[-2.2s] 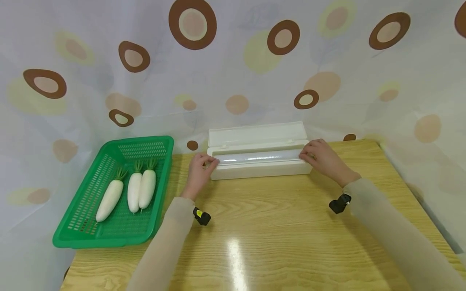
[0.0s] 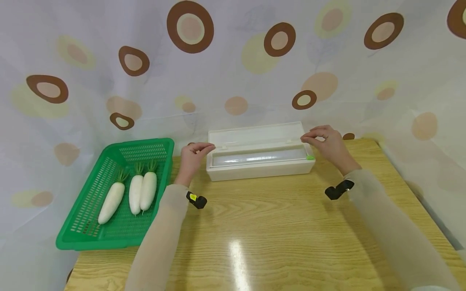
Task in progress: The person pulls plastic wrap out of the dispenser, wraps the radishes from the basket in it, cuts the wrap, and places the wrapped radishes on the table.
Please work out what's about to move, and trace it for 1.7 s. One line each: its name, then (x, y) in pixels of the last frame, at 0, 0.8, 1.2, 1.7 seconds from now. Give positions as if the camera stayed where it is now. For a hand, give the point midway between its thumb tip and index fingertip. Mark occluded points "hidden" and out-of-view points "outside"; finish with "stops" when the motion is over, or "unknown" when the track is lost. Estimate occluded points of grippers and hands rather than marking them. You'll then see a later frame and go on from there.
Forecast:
clear plastic wrap sheet: (258, 149) (258, 142) (258, 140) (260, 134)
left hand: (220, 146) (215, 133) (212, 130) (208, 121)
right hand: (305, 139) (310, 125) (314, 118) (320, 110)

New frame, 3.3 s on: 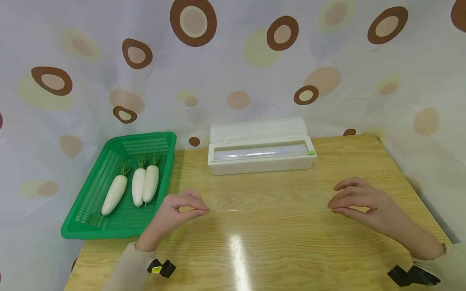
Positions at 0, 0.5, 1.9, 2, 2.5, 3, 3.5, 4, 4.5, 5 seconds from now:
clear plastic wrap sheet: (265, 184) (266, 197) stops
left hand: (213, 209) (222, 232) (226, 235) (226, 235) (226, 236) (225, 237) (226, 237) (225, 235) (208, 204) (165, 152)
right hand: (336, 209) (326, 227) (313, 216) (313, 216) (315, 217) (315, 215) (318, 219) stops

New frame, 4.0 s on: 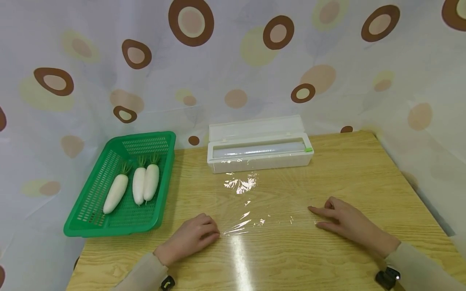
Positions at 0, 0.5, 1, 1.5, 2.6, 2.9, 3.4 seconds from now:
white radish with green top: (151, 181) (151, 181) (151, 181) (151, 183) (146, 176) (144, 170) (153, 161)
left hand: (225, 232) (208, 201) (165, 151) (161, 166) (160, 166) (158, 162) (166, 152)

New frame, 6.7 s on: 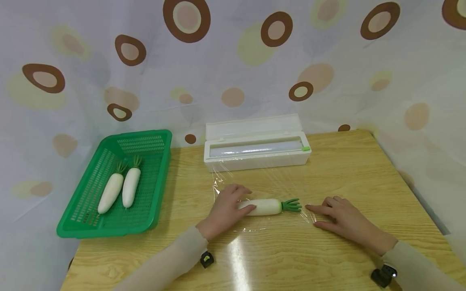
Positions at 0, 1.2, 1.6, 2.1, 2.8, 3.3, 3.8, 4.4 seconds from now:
clear plastic wrap sheet: (261, 195) (262, 195) (261, 194) (262, 189) (261, 187) (261, 185) stops
white radish with green top: (261, 207) (259, 207) (259, 207) (259, 203) (258, 201) (258, 200) stops
left hand: (258, 198) (228, 229) (232, 227) (230, 222) (227, 212) (228, 205) (227, 197) (226, 195)
right hand: (312, 213) (314, 221) (319, 214) (318, 209) (318, 206) (317, 202) (315, 195) (310, 193)

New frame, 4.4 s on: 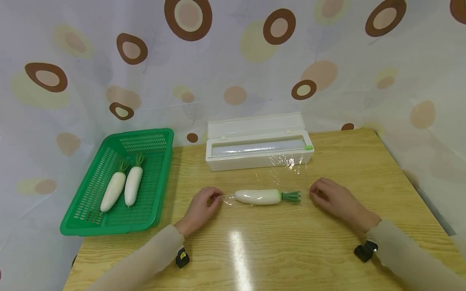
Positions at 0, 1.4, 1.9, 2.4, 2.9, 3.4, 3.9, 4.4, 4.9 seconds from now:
clear plastic wrap sheet: (262, 183) (262, 181) (262, 179) (262, 176) (262, 174) (262, 174) (261, 174) (255, 173) (255, 173)
white radish with green top: (259, 196) (261, 192) (261, 188) (260, 183) (260, 179) (259, 179) (258, 180) (252, 178) (252, 178)
left hand: (228, 194) (259, 190) (257, 186) (256, 179) (255, 178) (253, 179) (257, 175) (293, 161) (313, 150)
right hand: (313, 192) (276, 193) (275, 188) (274, 180) (277, 177) (279, 177) (307, 150) (308, 148) (309, 148)

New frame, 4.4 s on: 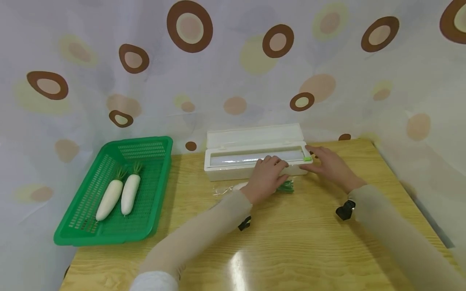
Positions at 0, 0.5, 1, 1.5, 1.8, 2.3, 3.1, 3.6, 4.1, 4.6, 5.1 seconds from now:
small green slide cutter: (307, 159) (307, 159) (308, 160) (307, 159) (306, 159) (303, 160) (272, 162) (242, 163) (229, 165) (219, 165) (214, 167)
left hand: (291, 170) (311, 159) (311, 159) (308, 159) (307, 160) (305, 159) (275, 161) (247, 163) (234, 165) (225, 165) (220, 166)

